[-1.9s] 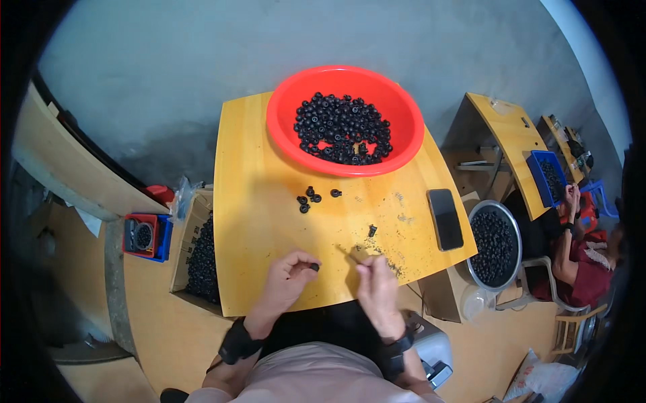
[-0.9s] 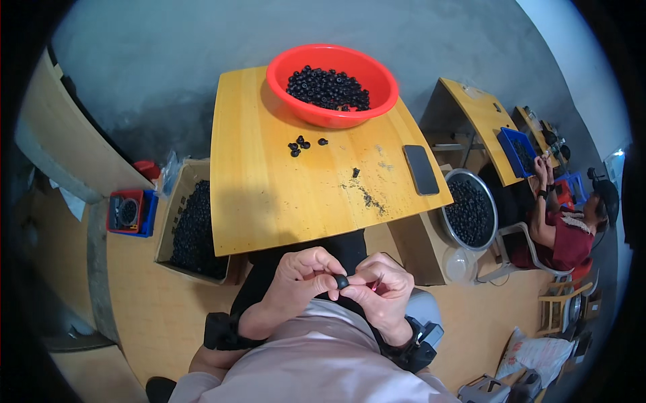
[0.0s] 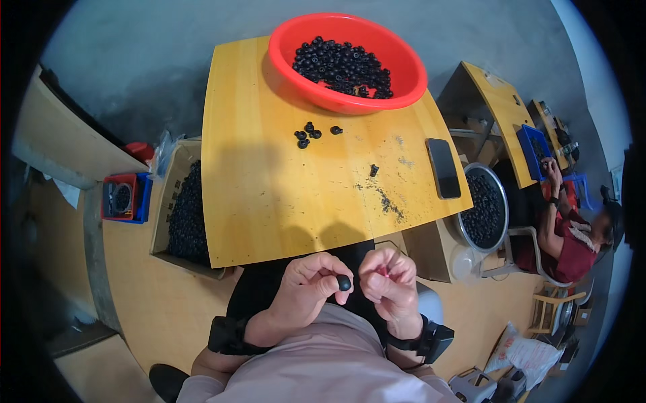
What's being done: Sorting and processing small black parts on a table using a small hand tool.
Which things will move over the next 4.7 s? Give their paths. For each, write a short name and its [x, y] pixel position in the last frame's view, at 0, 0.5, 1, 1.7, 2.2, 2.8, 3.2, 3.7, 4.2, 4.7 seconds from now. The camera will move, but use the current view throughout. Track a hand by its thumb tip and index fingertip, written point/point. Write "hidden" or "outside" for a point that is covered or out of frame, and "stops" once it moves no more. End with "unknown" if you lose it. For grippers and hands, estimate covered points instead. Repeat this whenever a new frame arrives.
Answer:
pink-handled knife: [383, 272] [388, 281] [377, 279] [360, 254] [312, 146] [351, 208] [378, 253] [385, 256] [399, 248] [390, 261]
small black round part: [343, 283] [346, 278] [342, 281] [291, 263] hidden hidden hidden hidden hidden hidden
small black round part: [301, 135] [301, 135] [301, 135] [301, 135] [299, 136] [319, 205] [343, 261] [347, 266] [335, 264] [329, 264]
left hand: [341, 281]/[348, 276] [334, 274]/[342, 270] [335, 279]/[341, 275] [284, 263]/[284, 256] [167, 219]/[157, 207] [292, 224]/[297, 211] [340, 255]/[344, 255] [347, 270]/[351, 265] [336, 266]/[341, 264] [327, 265]/[336, 263]
right hand: [372, 276]/[372, 278] [347, 291]/[355, 256] [336, 289]/[341, 269] [325, 255]/[324, 242] [313, 154]/[314, 142] [321, 210]/[321, 199] [339, 270]/[341, 252] [347, 275]/[348, 260] [404, 247]/[387, 229] [402, 254]/[381, 254]

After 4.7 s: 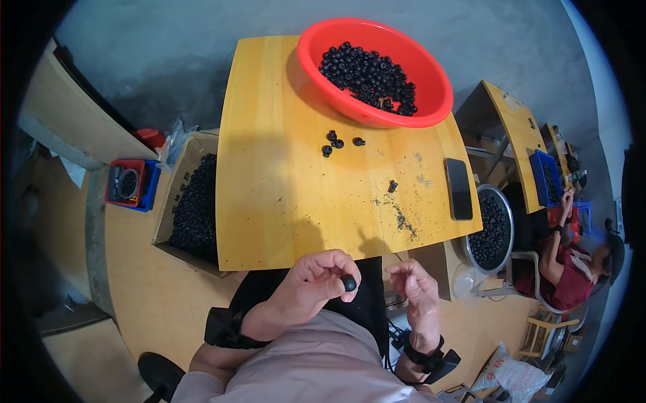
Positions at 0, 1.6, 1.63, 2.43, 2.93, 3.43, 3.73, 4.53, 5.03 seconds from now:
pink-handled knife: [402, 280] [387, 283] [388, 285] [367, 302] [366, 302] [366, 300] [333, 256] [340, 217] [364, 284]
small black round part: [348, 283] [349, 297] [349, 297] [352, 293] [354, 298] [343, 303] [280, 281] hidden hidden
small black round part: [327, 150] [327, 150] [327, 150] [327, 150] [327, 150] [327, 150] [327, 150] [316, 215] [339, 289]
left hand: [345, 283]/[352, 280] [348, 296]/[349, 298] [348, 296]/[349, 298] [348, 300]/[348, 294] [353, 312]/[349, 307] [339, 310]/[340, 304] [278, 285]/[282, 277] [265, 247]/[268, 234] [332, 286]/[340, 279]
right hand: [414, 275]/[393, 272] [380, 288]/[381, 277] [381, 290]/[381, 278] [362, 306]/[360, 291] [364, 292]/[364, 280] [342, 309]/[345, 296] [314, 249]/[321, 254] [316, 226]/[323, 214] [331, 303]/[333, 280]

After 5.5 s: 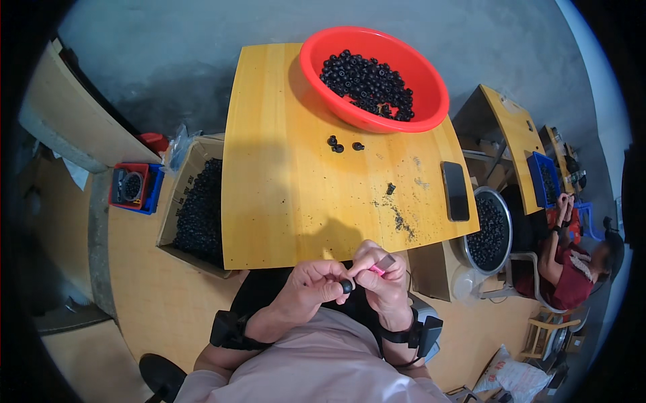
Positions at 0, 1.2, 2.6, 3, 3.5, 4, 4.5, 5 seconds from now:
pink-handled knife: [378, 268] [359, 296] [343, 152] [313, 257] [365, 278] [388, 274] [364, 294] [366, 296]
small black round part: [338, 148] [338, 148] [341, 145] [295, 252] [340, 284] [350, 287] stops
left hand: [340, 285]/[348, 285] [341, 292]/[346, 286] [199, 222]/[194, 211] [277, 266]/[277, 256] [335, 282]/[342, 277] [341, 286]/[350, 284] [344, 284]/[353, 282] [347, 292]/[354, 286]
right hand: [353, 281]/[351, 270] [351, 299]/[356, 286] [344, 155]/[347, 144] [305, 257]/[299, 244] [332, 291]/[336, 275] [374, 281]/[365, 269] [356, 295]/[357, 276] [357, 297]/[356, 283]

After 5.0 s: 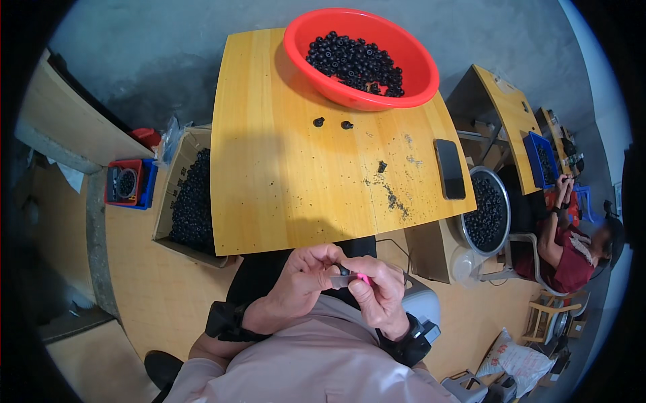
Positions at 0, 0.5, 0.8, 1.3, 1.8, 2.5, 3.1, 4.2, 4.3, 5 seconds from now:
pink-handled knife: [358, 277] [369, 247] [342, 279] [337, 281] [357, 228] [330, 234] [345, 138] [369, 265] [368, 264] [363, 271]
small black round part: [343, 270] [317, 275] [305, 272] [305, 278] [289, 286] [228, 253] hidden hidden hidden hidden
small black round part: [347, 125] [347, 125] [347, 125] [347, 125] [347, 125] [347, 125] [345, 128] [339, 278] [338, 278] [333, 273]
left hand: [338, 274]/[346, 268] [318, 272]/[328, 277] [315, 269]/[325, 270] [318, 276]/[323, 273] [310, 287]/[317, 289] [252, 267]/[258, 258] [189, 222]/[185, 207] [337, 281]/[341, 276] [337, 280]/[341, 276] [326, 272]/[338, 272]
right hand: [349, 279]/[347, 264] [369, 250]/[357, 231] [335, 282]/[328, 257] [328, 284]/[323, 265] [359, 231]/[352, 226] [313, 232]/[317, 232] [350, 144]/[345, 135] [336, 278]/[333, 269] [338, 278]/[335, 268] [360, 278]/[352, 255]

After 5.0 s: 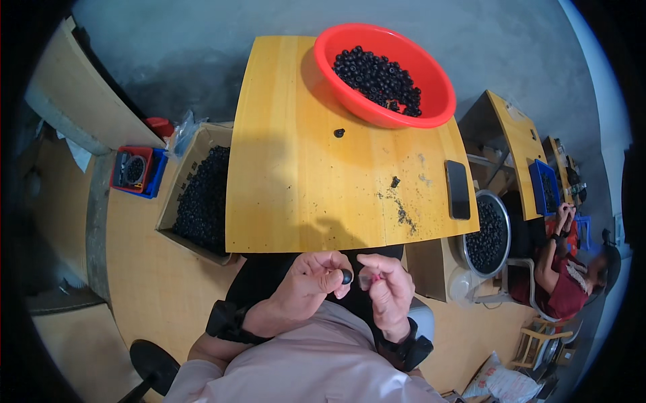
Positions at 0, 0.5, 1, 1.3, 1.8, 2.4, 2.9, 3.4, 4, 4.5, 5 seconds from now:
pink-handled knife: [372, 277] [360, 289] [387, 248] [364, 277] [350, 162] [339, 224] [362, 269] [374, 274] [365, 289] [355, 287] [381, 260]
small black round part: [345, 276] [348, 280] [341, 288] [338, 280] [203, 215] hidden hidden hidden hidden hidden hidden
small black round part: [339, 133] [339, 133] [339, 133] [339, 133] [339, 133] [313, 223] [335, 277] [347, 283] [347, 279] [346, 279] [338, 281]
left hand: [338, 275]/[348, 276] [341, 282]/[348, 279] [336, 287]/[340, 292] [332, 278]/[338, 280] [202, 215]/[206, 212] [282, 235]/[290, 219] [332, 280]/[338, 276] [338, 281]/[351, 277] [336, 272]/[352, 273] [335, 276]/[349, 274] [331, 280]/[339, 282]
right hand: [369, 283]/[363, 261] [353, 290]/[355, 276] [382, 254]/[376, 244] [337, 291]/[346, 272] [341, 162]/[342, 154] [312, 236]/[307, 209] [335, 279]/[327, 268] [348, 283]/[345, 273] [358, 292]/[358, 268] [348, 289]/[352, 273] [365, 265]/[366, 251]

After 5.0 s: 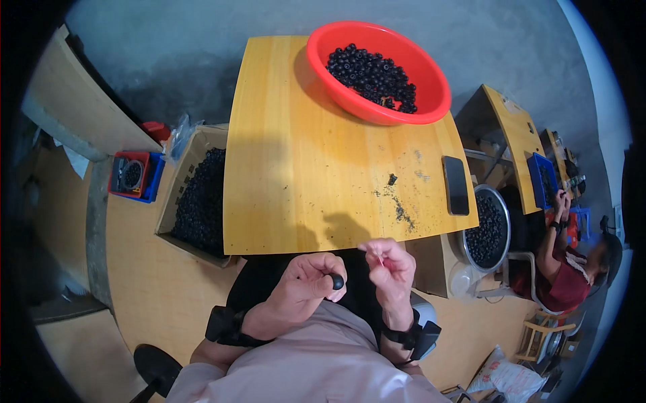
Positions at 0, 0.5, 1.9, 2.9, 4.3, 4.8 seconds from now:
pink-handled knife: [380, 259] [363, 271] [365, 195] stops
handful of small black parts: hidden hidden hidden [376, 97] [331, 166] [331, 178]
left hand: [329, 281]/[338, 282] [329, 283]/[340, 282] [128, 122]/[163, 96] [366, 58]/[372, 68] [323, 164]/[329, 156] [318, 163]/[322, 150]
right hand: [364, 265]/[364, 250] [339, 269]/[343, 277] [405, 91]/[423, 60] [359, 67]/[360, 74] [334, 164]/[332, 158] [348, 166]/[344, 161]

